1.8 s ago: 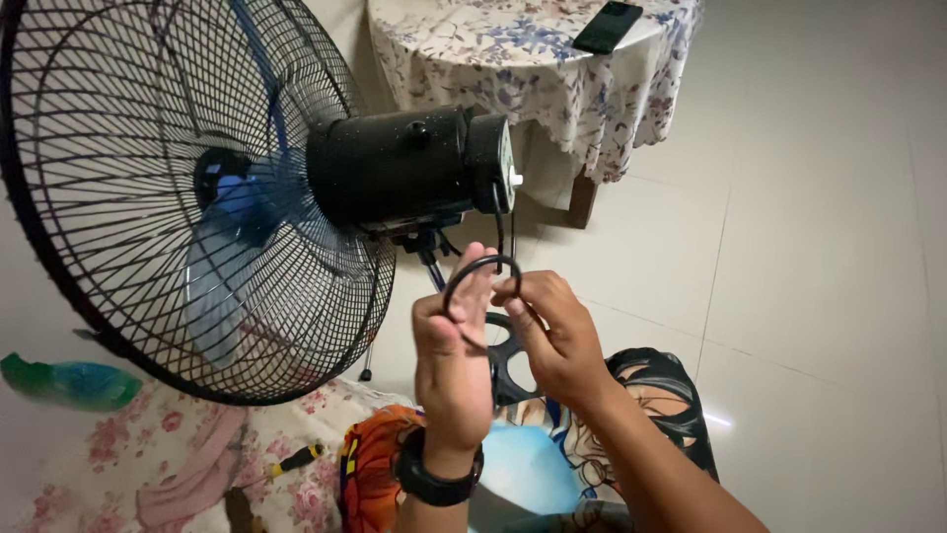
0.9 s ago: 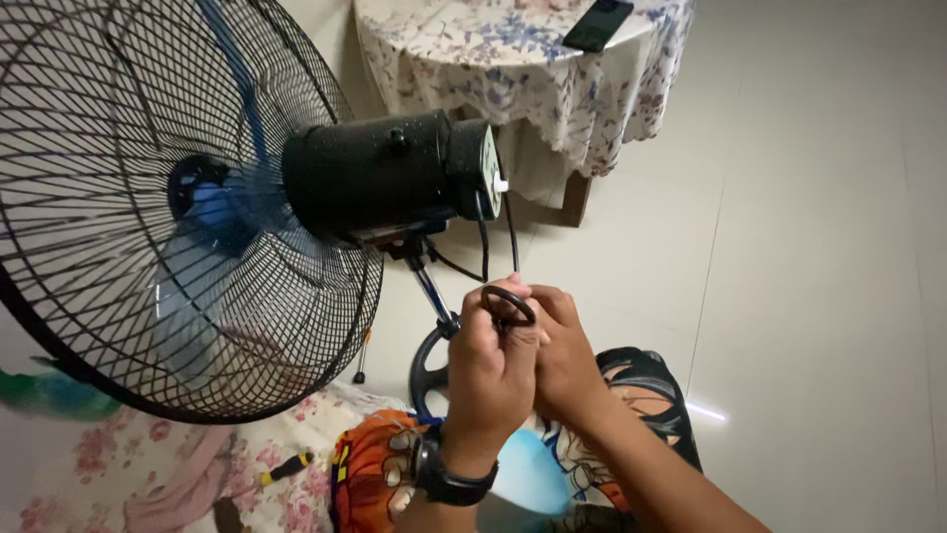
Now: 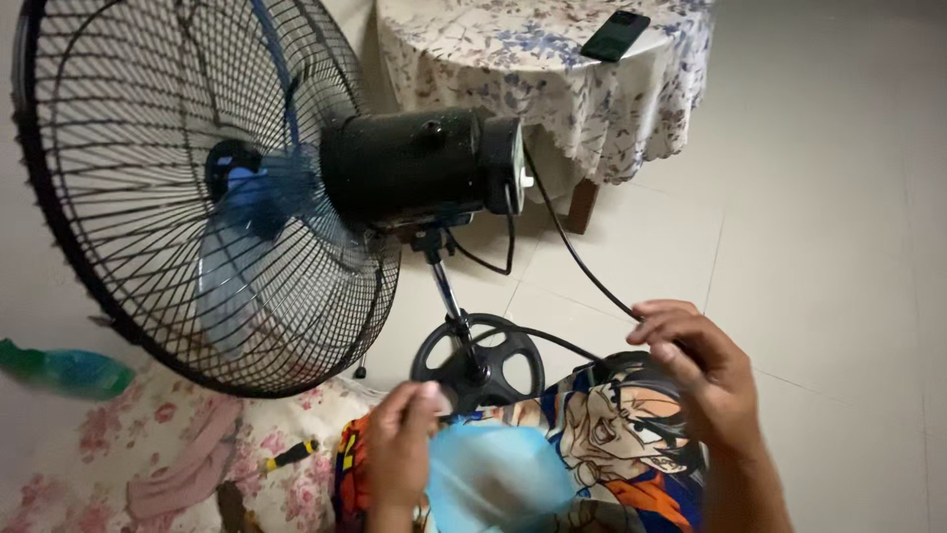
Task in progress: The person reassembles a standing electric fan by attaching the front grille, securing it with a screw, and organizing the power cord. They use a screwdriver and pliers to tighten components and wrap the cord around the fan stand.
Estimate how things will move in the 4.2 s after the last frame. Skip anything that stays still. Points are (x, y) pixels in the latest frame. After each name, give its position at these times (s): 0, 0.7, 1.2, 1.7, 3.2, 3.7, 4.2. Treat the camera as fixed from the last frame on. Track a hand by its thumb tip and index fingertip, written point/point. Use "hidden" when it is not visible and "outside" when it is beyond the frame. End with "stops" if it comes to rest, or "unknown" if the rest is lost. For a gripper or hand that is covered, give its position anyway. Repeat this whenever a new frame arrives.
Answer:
black power cord: (629, 311) (483, 438) (550, 371) (529, 349) (601, 291) (537, 325) (518, 339)
left hand: (433, 388)/(440, 406) (411, 469)/(421, 481) (505, 395)/(495, 348) (558, 383)/(546, 339) (507, 433)/(505, 435) (473, 351)/(479, 359) (494, 325)/(497, 332)
right hand: (658, 354)/(649, 341) (444, 490)/(438, 454) (527, 412)/(514, 432) (516, 410)/(514, 412) (584, 337)/(569, 344) (540, 365)/(535, 360) (533, 389)/(525, 377)

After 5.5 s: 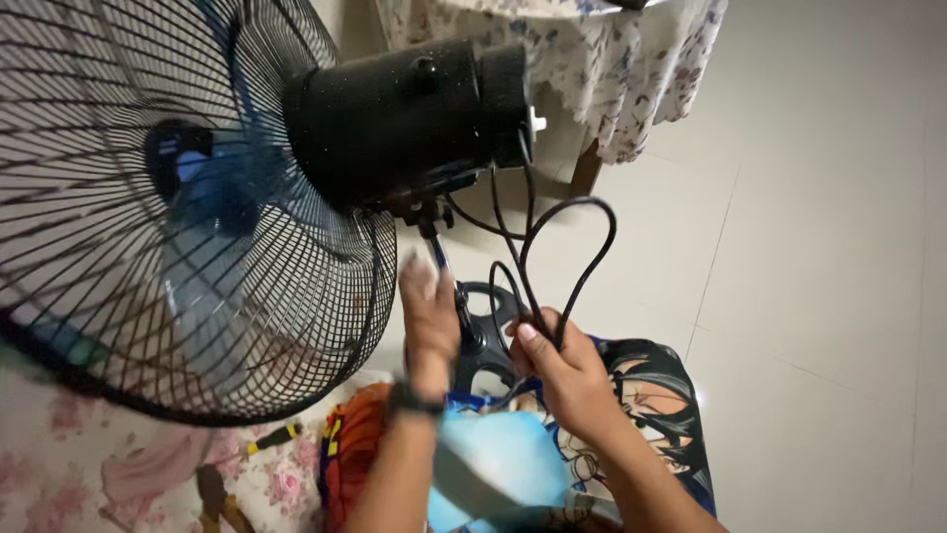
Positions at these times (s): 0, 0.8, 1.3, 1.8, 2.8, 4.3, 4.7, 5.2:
black power cord: (542, 289) (518, 329) (495, 336) (513, 325) (444, 305) (471, 310) (492, 325) (478, 317)
left hand: (450, 270)/(433, 252) (499, 380)/(497, 363) (437, 297)/(459, 291) (506, 362)/(459, 283) (458, 285)/(458, 285) (484, 314)/(476, 284) (512, 328)/(519, 306) (507, 325)/(503, 289)
right hand: (525, 329)/(512, 337) (504, 380)/(487, 371) (492, 391)/(490, 381) (501, 372)/(502, 378) (482, 414)/(482, 403) (571, 332)/(556, 317) (533, 319)/(532, 313) (565, 311)/(568, 307)

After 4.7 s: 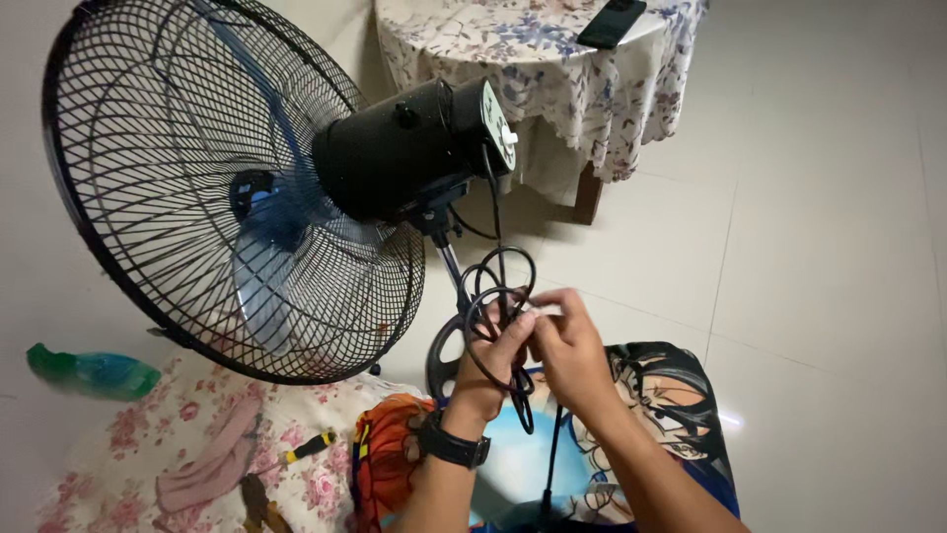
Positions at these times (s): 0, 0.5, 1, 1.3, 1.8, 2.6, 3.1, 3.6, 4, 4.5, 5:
black power cord: (500, 318) (488, 312) (508, 318) (511, 315) (489, 314) (505, 309) (493, 310) (482, 303) (484, 303) (498, 319) (500, 310)
left hand: (517, 318)/(525, 302) (513, 317)/(510, 287) (539, 329)/(540, 331) (532, 321)/(535, 325) (501, 295)/(508, 304) (537, 306)/(531, 314) (520, 303)/(520, 310) (499, 293)/(507, 313) (491, 284)/(511, 320) (503, 293)/(515, 315) (506, 304)/(509, 323)
right hand: (535, 310)/(535, 305) (564, 302)/(567, 299) (530, 305)/(520, 297) (532, 317)/(525, 290) (524, 353)/(515, 327) (526, 373)/(532, 321) (525, 390)/(521, 354) (606, 348)/(599, 370) (561, 410)/(570, 431) (564, 352)/(563, 369) (565, 322)/(566, 334)

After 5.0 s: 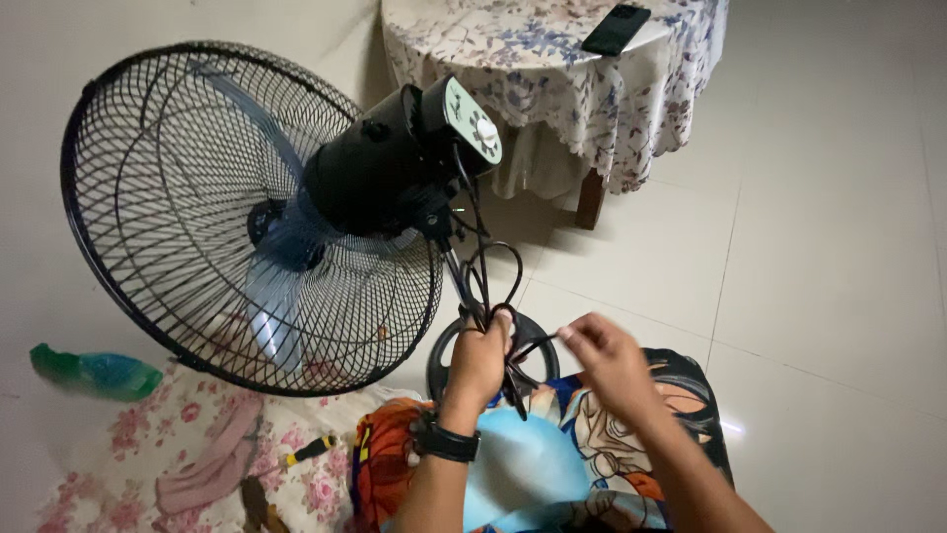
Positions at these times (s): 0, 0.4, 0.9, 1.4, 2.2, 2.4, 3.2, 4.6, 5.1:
black power cord: (496, 318) (510, 316) (511, 322) (506, 315) (499, 319) (502, 319) (505, 317) (508, 308) (505, 299)
left hand: (501, 312)/(505, 332) (516, 316)/(507, 322) (531, 341)/(502, 305) (500, 342)/(487, 318) (516, 332)/(499, 322) (518, 326)/(484, 293) (525, 329)/(528, 324) (516, 313)/(503, 316) (510, 302)/(493, 293)
right hand: (559, 331)/(560, 342) (528, 327)/(531, 320) (536, 326)/(537, 321) (570, 328)/(567, 321) (489, 279)/(473, 258) (493, 273)/(481, 254) (536, 312)/(523, 302) (570, 344)/(558, 325) (569, 339)/(564, 308)

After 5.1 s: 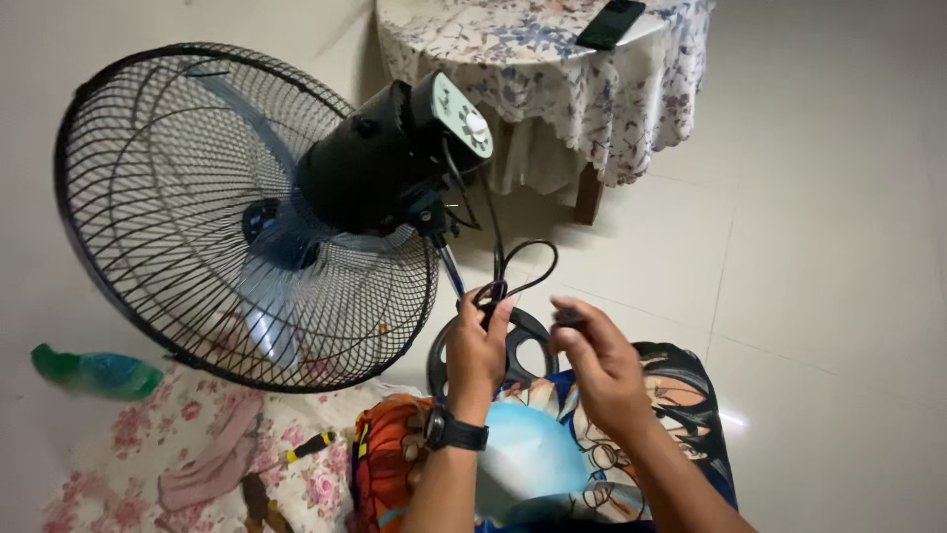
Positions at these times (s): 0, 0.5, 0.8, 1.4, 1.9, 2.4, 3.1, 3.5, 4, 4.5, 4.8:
black power cord: (500, 293) (513, 296) (510, 295) (515, 298) (514, 301) (514, 299) (504, 310) (503, 311) (484, 305) (486, 225) (486, 225)
left hand: (505, 297)/(489, 288) (517, 315)/(503, 297) (518, 324)/(500, 290) (519, 322)/(504, 289) (517, 328)/(505, 294) (520, 326)/(508, 290) (507, 330)/(503, 304) (508, 329)/(495, 294) (497, 345)/(471, 313) (476, 404)/(456, 362) (374, 458)/(361, 434)
right hand: (564, 333)/(559, 301) (520, 303)/(529, 269) (518, 298)/(527, 273) (523, 308)/(537, 280) (517, 297)/(516, 293) (524, 268)/(528, 270) (598, 236)/(590, 246) (539, 321)/(545, 285) (536, 317)/(528, 272) (472, 396)/(458, 369) (405, 447)/(392, 434)

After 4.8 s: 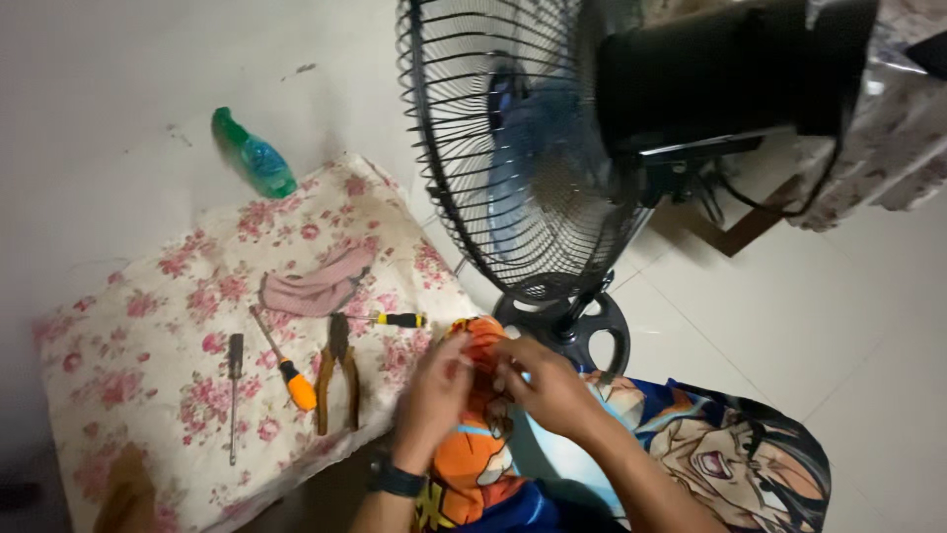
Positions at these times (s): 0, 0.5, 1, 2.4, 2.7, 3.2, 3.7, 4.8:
black standing fan with blue blades: (604, 136) (604, 136) (604, 136) (634, 95) (554, 116) (562, 121) (600, 133) (640, 155)
pliers with yellow-brown handles: (339, 364) (335, 354) (404, 391) outside outside outside outside outside
left hand: (459, 361)/(454, 334) (351, 359)/(329, 325) (407, 392)/(377, 345) (661, 268)/(615, 237) (634, 237)/(618, 238) (632, 240)/(626, 246) (629, 246)/(618, 244) (597, 264)/(598, 252)
right hand: (504, 371)/(495, 352) (488, 389)/(477, 371) (479, 464)/(475, 410) (811, 47)/(849, 33) (801, 88)/(846, 69) (847, 104)/(875, 72) (875, 162)/(879, 132) (850, 203)/(834, 190)

